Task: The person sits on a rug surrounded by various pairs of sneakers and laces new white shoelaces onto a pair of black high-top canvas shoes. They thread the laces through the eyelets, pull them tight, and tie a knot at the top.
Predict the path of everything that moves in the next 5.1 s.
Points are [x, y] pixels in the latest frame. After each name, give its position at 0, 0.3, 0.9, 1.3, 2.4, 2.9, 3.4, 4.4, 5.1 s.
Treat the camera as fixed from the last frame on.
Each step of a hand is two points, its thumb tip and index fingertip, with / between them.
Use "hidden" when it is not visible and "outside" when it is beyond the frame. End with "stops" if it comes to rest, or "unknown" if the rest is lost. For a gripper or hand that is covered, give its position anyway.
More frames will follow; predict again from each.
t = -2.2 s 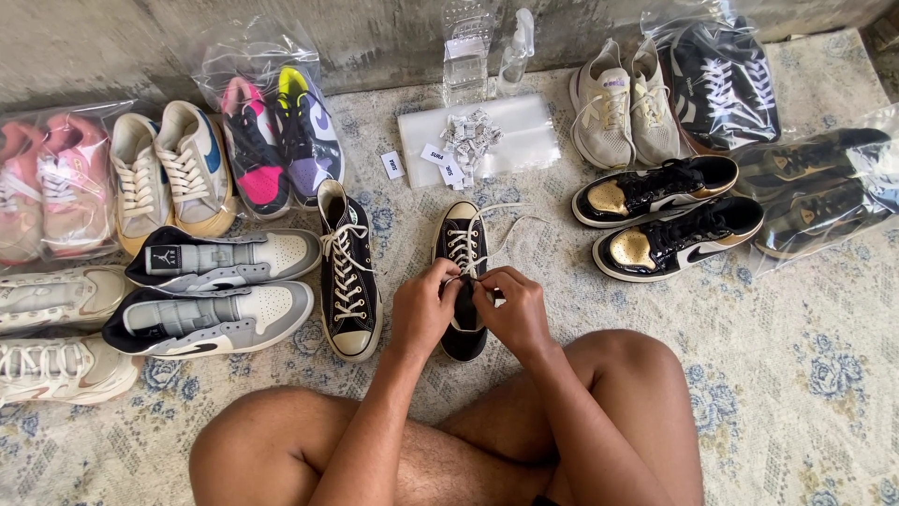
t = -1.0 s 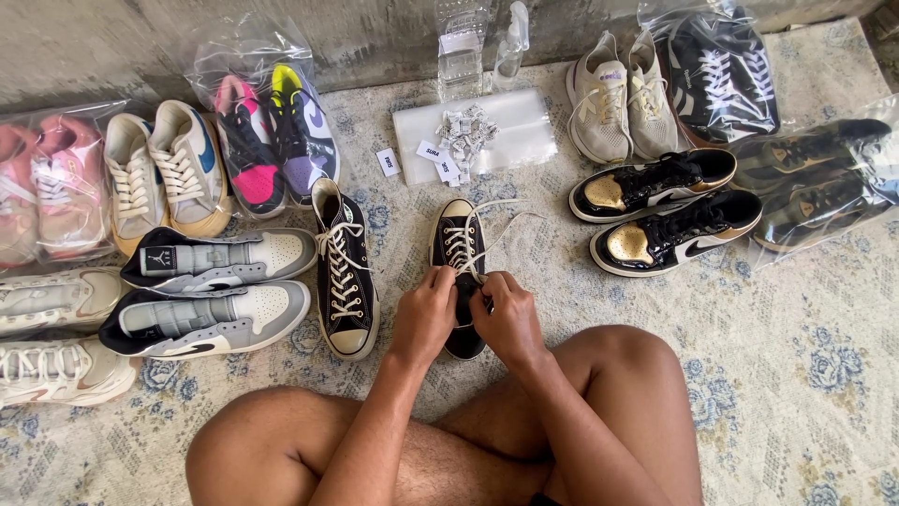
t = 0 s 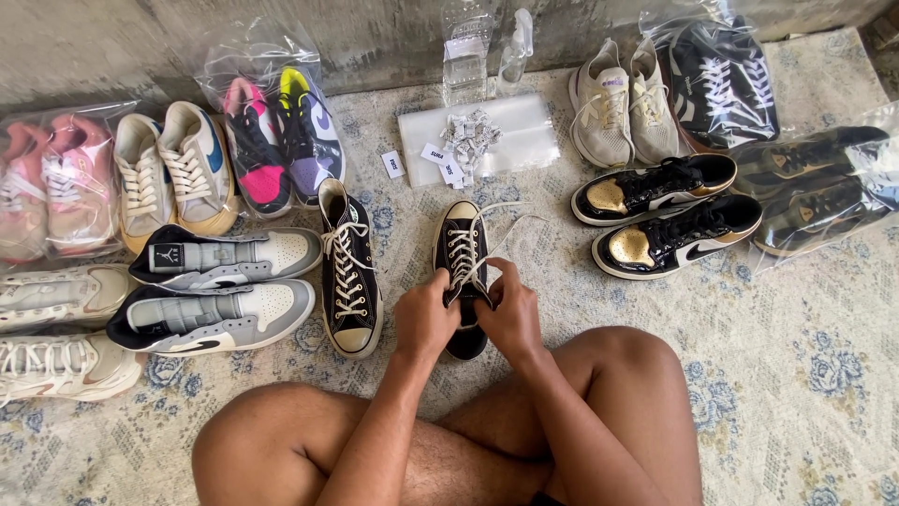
left hand: [457, 302]/[447, 292] [449, 301]/[443, 293] [453, 291]/[459, 282] [450, 284]/[458, 273] [451, 295]/[445, 294] [444, 261]/[448, 276] [466, 276]/[466, 280] [468, 274]/[463, 277] [390, 227]/[403, 230]
right hand: [482, 305]/[489, 264] [485, 297]/[482, 287] [482, 290]/[480, 286] [483, 284]/[480, 282] [474, 304]/[482, 299] [471, 277]/[477, 285] [470, 262]/[469, 265] [462, 291]/[461, 283] [544, 225]/[530, 233]

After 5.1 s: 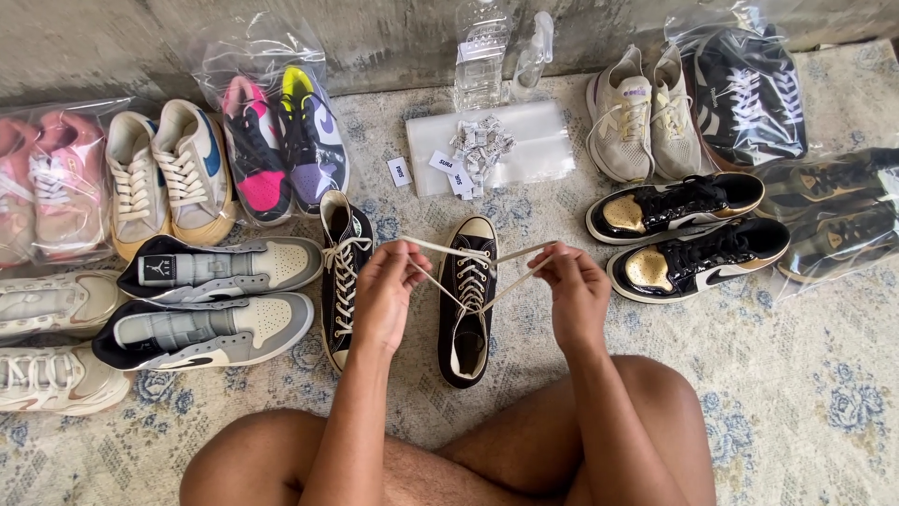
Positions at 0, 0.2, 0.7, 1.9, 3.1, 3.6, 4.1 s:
white shoelace: [472, 284] [471, 288] [473, 289] [482, 277] stops
left hand: [400, 242]/[413, 245] [370, 238]/[384, 238] [387, 229]/[397, 226] [469, 272]/[473, 267] [483, 289]/[486, 259] [475, 259]/[474, 225] [468, 241]/[435, 205]
right hand: [563, 245]/[549, 253] [589, 239]/[575, 237] [529, 257]/[526, 253] [490, 268]/[489, 254] [489, 276]/[494, 264] [497, 262]/[498, 249] [504, 247]/[501, 247]

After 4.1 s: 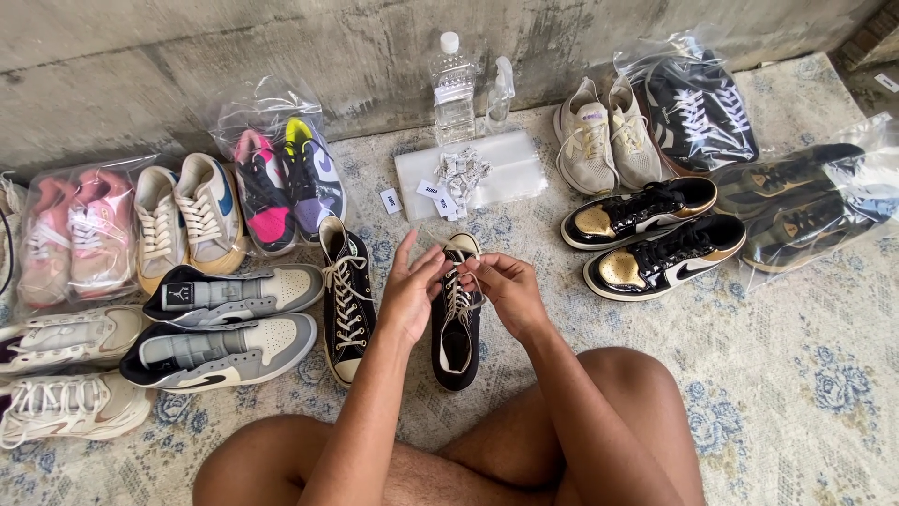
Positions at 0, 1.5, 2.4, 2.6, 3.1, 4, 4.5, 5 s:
white shoelace: [458, 285] [457, 288] [455, 296] [459, 302] [451, 292] [452, 305] stops
left hand: [441, 259]/[413, 232] [444, 277]/[445, 272] [346, 287]/[338, 272] [369, 296]/[361, 280] [453, 341]/[459, 295] [441, 321]/[442, 324] [431, 316]/[431, 319] [426, 318]/[425, 323]
right hand: [472, 261]/[470, 262] [460, 276]/[459, 277] [536, 289]/[531, 289] [523, 303]/[523, 312] [458, 334]/[459, 296] [470, 319]/[465, 321] stops

